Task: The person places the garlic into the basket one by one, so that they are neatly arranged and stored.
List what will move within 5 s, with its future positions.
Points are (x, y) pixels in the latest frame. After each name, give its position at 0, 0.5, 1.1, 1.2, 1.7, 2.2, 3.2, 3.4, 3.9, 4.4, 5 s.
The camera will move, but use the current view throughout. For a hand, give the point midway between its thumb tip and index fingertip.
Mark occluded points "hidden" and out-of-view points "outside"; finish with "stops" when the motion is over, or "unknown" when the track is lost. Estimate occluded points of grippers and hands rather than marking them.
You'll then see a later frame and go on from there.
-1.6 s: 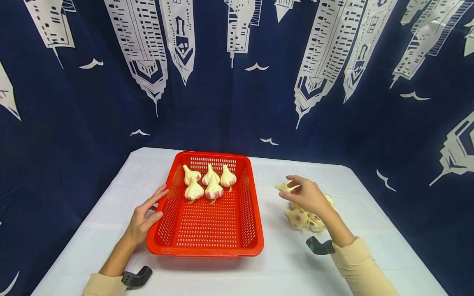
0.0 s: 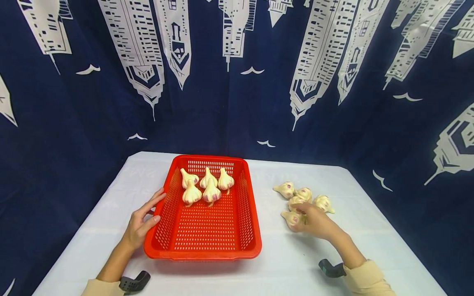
white garlic bulb: (293, 220) (292, 220) (291, 219) (291, 219) (291, 219) (290, 213) (286, 200) (284, 199) (273, 192) (263, 182) (244, 182)
right hand: (297, 217) (295, 219) (295, 220) (296, 220) (295, 218) (295, 211) (290, 200) (288, 200) (277, 195) (267, 186) (249, 183)

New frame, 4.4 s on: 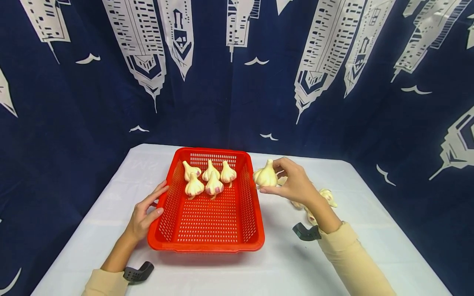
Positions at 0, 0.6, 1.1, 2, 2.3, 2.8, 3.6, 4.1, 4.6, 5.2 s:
white garlic bulb: (267, 177) (247, 176) (240, 173) (231, 172) (228, 173) (227, 177) (225, 188) (224, 190) (232, 191) (232, 191)
right hand: (270, 181) (252, 177) (246, 176) (237, 174) (233, 176) (232, 180) (232, 190) (231, 193) (232, 185) (239, 170)

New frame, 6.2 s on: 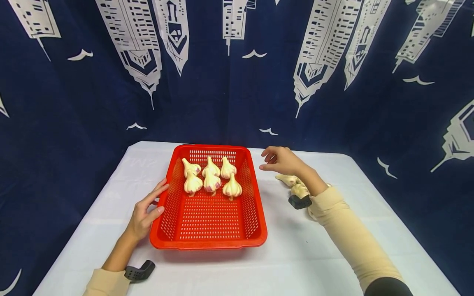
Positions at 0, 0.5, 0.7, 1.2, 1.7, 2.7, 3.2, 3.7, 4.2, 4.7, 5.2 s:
white garlic bulb: (288, 179) (288, 179) (288, 179) (288, 179) (288, 179) (287, 176) (287, 172) (287, 169) (284, 165) (278, 162) (273, 161)
right hand: (267, 163) (281, 165) (285, 166) (289, 169) (291, 173) (292, 175) (292, 171) (292, 171) (288, 166) (282, 163) (276, 162)

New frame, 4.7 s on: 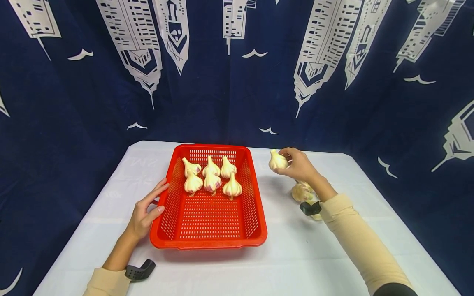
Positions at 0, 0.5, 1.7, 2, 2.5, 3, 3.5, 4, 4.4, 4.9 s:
white garlic bulb: (278, 162) (273, 161) (252, 163) (244, 163) (223, 163) (210, 163) (199, 166) (196, 174) (194, 185) (192, 197)
right hand: (282, 163) (276, 162) (259, 168) (251, 167) (232, 168) (219, 168) (207, 171) (203, 180) (201, 189) (199, 201)

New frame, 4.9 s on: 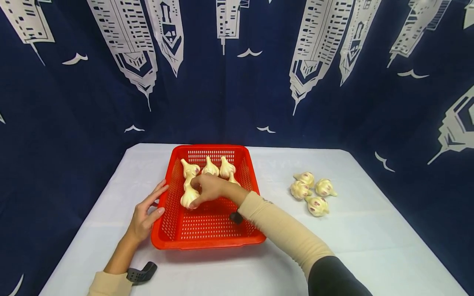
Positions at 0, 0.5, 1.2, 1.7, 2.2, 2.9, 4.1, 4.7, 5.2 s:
right hand: (198, 201) (195, 206) (191, 198) (191, 188) (191, 182) (213, 171) (272, 173) (294, 174) (313, 184)

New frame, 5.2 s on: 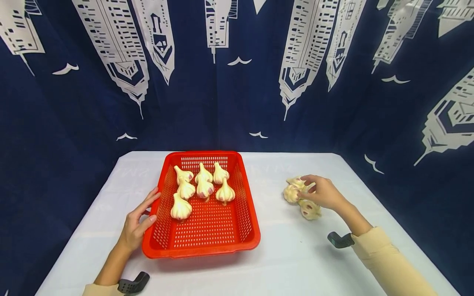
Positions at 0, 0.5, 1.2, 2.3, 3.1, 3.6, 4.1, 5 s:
white garlic bulb: (310, 210) (310, 210) (307, 210) (312, 203) (305, 194) (296, 191) (290, 185) (279, 178)
right hand: (304, 187) (313, 201) (308, 205) (313, 202) (309, 195) (300, 192) (295, 187) (284, 180)

